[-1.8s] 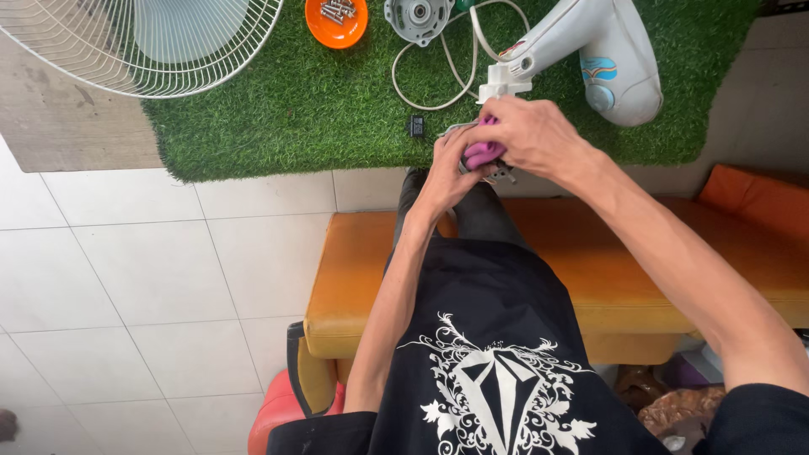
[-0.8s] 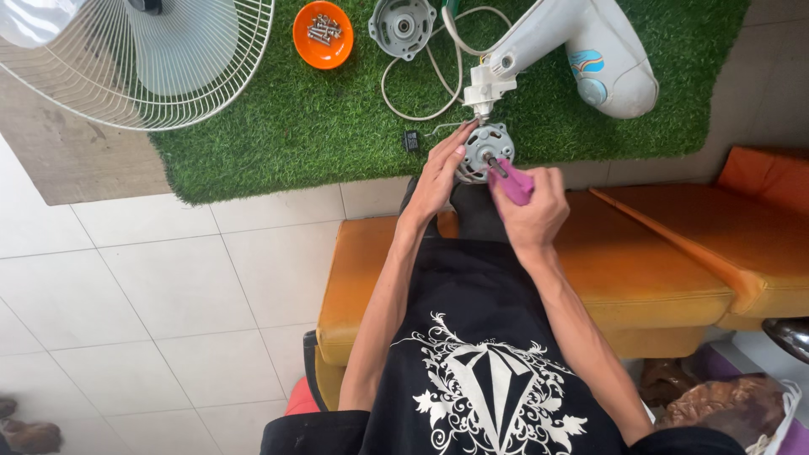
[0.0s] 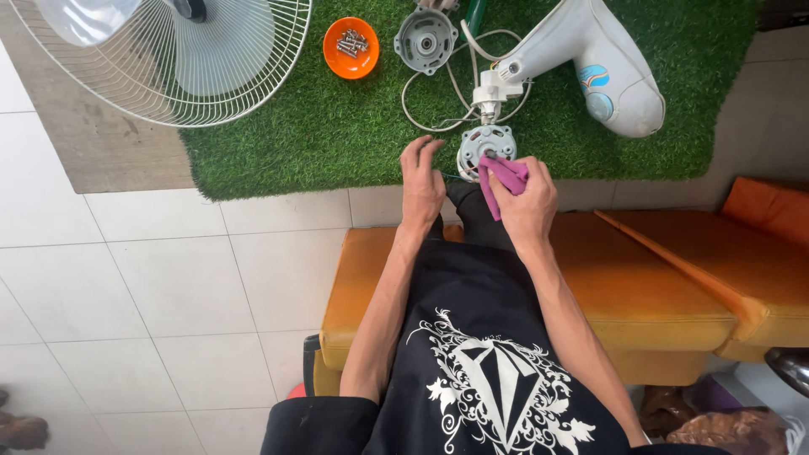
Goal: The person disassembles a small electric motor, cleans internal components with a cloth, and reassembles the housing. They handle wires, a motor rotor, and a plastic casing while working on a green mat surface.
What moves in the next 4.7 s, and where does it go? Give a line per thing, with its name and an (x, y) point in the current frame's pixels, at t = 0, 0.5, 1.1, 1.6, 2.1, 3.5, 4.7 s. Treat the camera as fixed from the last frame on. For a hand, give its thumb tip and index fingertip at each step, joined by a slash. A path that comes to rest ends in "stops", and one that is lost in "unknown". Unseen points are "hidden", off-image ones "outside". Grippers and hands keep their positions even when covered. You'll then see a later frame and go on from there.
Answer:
purple cloth: (502, 179) (476, 159) (480, 176) (486, 199) (481, 203) (470, 181) (448, 176)
round metal motor with shaft: (487, 152) (472, 134) (460, 140) stops
small black capacitor: (413, 153) (405, 158) (414, 175) hidden hidden hidden hidden
thin coloured motor wires: hidden hidden (433, 172) (440, 194) (439, 185) (434, 206) (427, 164)
left hand: (431, 172)/(439, 143) (429, 174)/(433, 164) (432, 175)/(433, 190) (429, 171)/(451, 160) (437, 193)/(435, 197) (406, 191)/(430, 179) (424, 168)/(424, 164)
right hand: (491, 172)/(509, 167) (464, 157)/(489, 150) (472, 170)/(481, 167) (490, 182)/(483, 184) (480, 190)/(475, 186) (462, 176)/(465, 151) (443, 168)/(454, 152)

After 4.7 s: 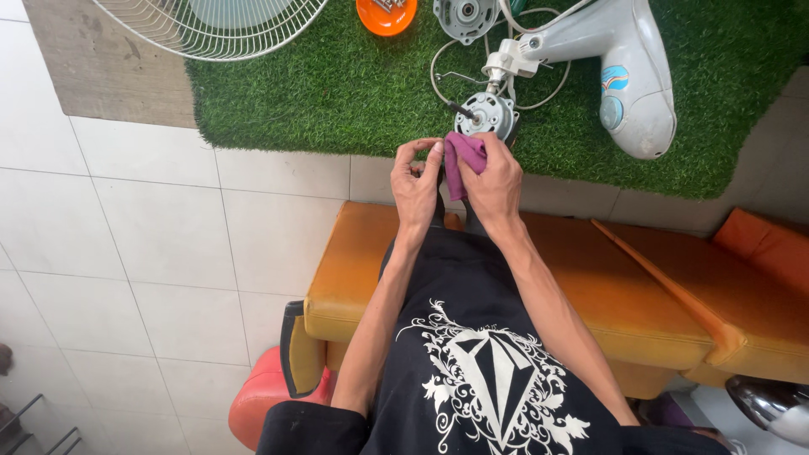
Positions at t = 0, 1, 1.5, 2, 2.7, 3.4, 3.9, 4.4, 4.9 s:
purple cloth: (463, 159) (482, 195) (524, 184) (549, 124) stops
thin coloured motor wires: (441, 144) (445, 142) (440, 136) (460, 156) (459, 159) (463, 159) (467, 155) stops
left hand: (437, 148)/(437, 144) (426, 125)/(435, 127) (424, 128)/(432, 131) (439, 134)/(474, 149) (439, 129)/(474, 140) (456, 132)/(466, 151) (463, 159)/(460, 152) stops
right hand: (458, 150)/(472, 136) (476, 182)/(491, 174) (535, 173)/(528, 160) (480, 167)/(488, 155) (464, 157)/(470, 149) (466, 162)/(469, 154) (473, 155)/(476, 150) (472, 158)/(473, 147) (473, 157)/(490, 140)

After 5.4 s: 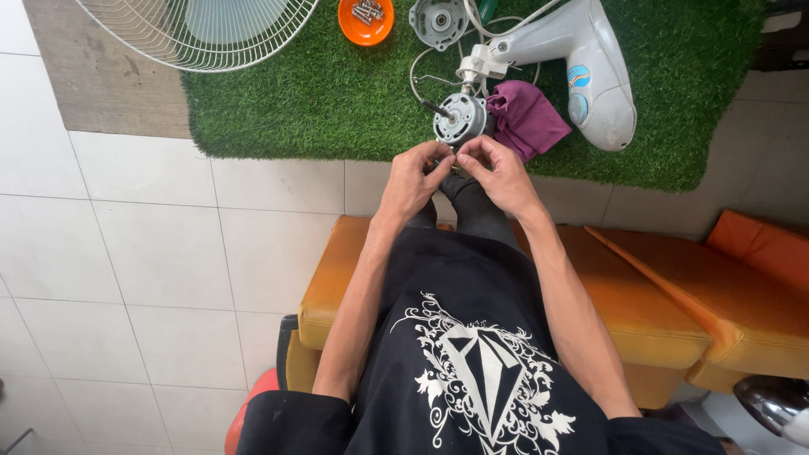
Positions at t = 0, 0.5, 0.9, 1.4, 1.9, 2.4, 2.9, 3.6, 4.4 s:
thin coloured motor wires: (454, 157) (455, 156) (450, 157) (447, 162) (446, 157) (444, 152) (437, 153) stops
left hand: (451, 160)/(448, 154) (455, 162)/(446, 160) (450, 162)/(442, 163) (439, 157)/(443, 161) (443, 161)/(444, 161) (440, 160)/(438, 146) (435, 154)/(430, 143) (433, 162)/(437, 152) (435, 162)/(431, 161)
right hand: (461, 159)/(461, 158) (462, 150)/(463, 150) (458, 151)/(457, 152) (457, 155)/(453, 157) (456, 150)/(455, 150) (448, 150)/(449, 152) (439, 161)/(444, 151) (446, 167)/(448, 157) (446, 162)/(450, 159)

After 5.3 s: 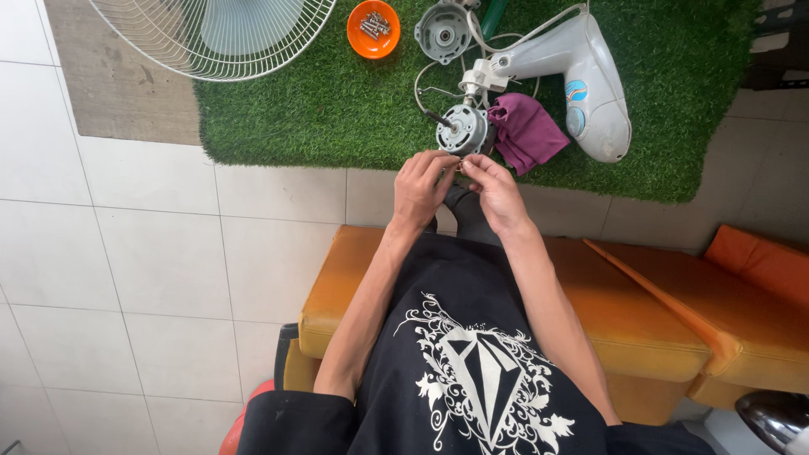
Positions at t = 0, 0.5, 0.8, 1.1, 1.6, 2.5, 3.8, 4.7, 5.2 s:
thin coloured motor wires: (459, 166) (446, 166) (452, 166) (451, 166) (445, 167) (436, 173) (436, 166) (425, 167) (424, 163)
left hand: (455, 166)/(456, 155) (439, 176)/(436, 156) (447, 176)/(450, 168) (448, 172)/(449, 173) (438, 173)/(440, 177) (436, 185)/(428, 182) (431, 167)/(427, 166) (411, 153)/(403, 156) (415, 153)/(407, 158)
right hand: (469, 163)/(464, 161) (459, 173)/(462, 167) (459, 172)/(463, 165) (458, 171)/(464, 167) (463, 170)/(469, 165) (440, 167)/(440, 167) (441, 187)/(446, 177) (429, 183)/(441, 166) (434, 177)/(437, 163)

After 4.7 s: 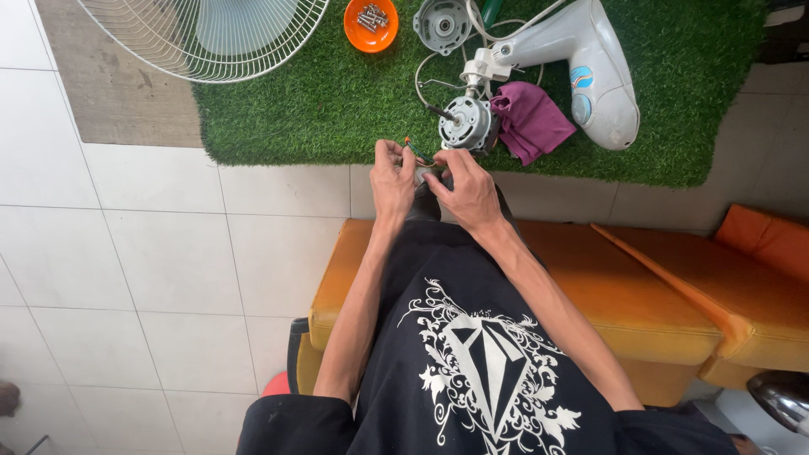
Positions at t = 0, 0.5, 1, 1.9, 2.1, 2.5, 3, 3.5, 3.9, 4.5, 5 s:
thin coloured motor wires: (423, 162) (423, 157) (423, 161) (436, 163) (436, 167) (440, 170) (441, 172) (439, 169) (439, 169) (433, 171) (431, 168)
left hand: (409, 148)/(401, 151) (413, 148)/(405, 153) (417, 157)/(410, 161) (433, 163)/(425, 162) (435, 168)/(425, 167) (443, 179)/(434, 183) (430, 179)/(434, 183) (428, 183)/(419, 180) (427, 181)/(419, 177) (426, 173)/(415, 171) (424, 177)/(416, 169)
right hand: (428, 178)/(439, 160) (433, 172)/(435, 157) (436, 168)/(431, 164) (440, 181)/(442, 172) (441, 187)/(440, 178) (451, 182)/(452, 179) (454, 170)/(450, 170) (457, 173)/(461, 173) (458, 176)/(454, 166) (439, 168)/(442, 161) (437, 162)/(443, 161)

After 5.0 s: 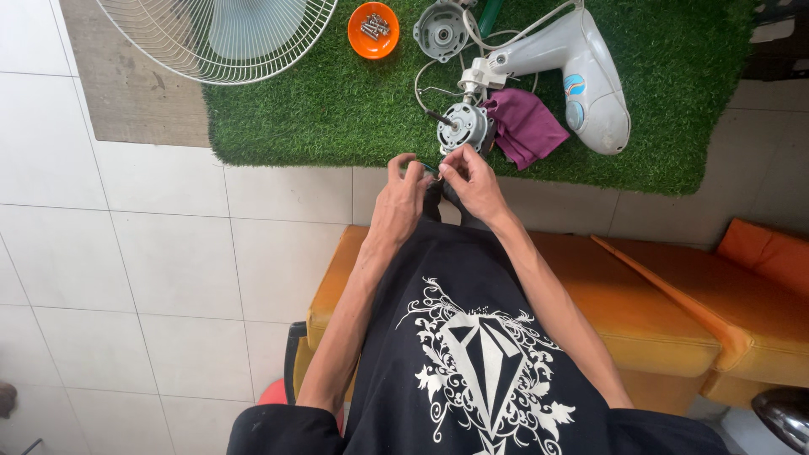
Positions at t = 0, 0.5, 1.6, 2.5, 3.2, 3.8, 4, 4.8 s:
thin coloured motor wires: (434, 171) (428, 178) (430, 182) (435, 180) (449, 183) (456, 184) (456, 185) (466, 175)
left hand: (427, 179)/(419, 171) (419, 177)/(418, 174) (424, 166)/(419, 163) (422, 181)/(413, 181) (437, 195)/(435, 190) (459, 210)/(451, 206) (446, 199)/(441, 194) (469, 193)/(464, 181)
right hand: (440, 165)/(445, 164) (433, 190)/(434, 178) (436, 193)/(446, 166) (451, 176)/(449, 170) (466, 178)/(460, 180) (468, 179)/(465, 171) (473, 174)/(475, 166) (479, 166)/(483, 160)

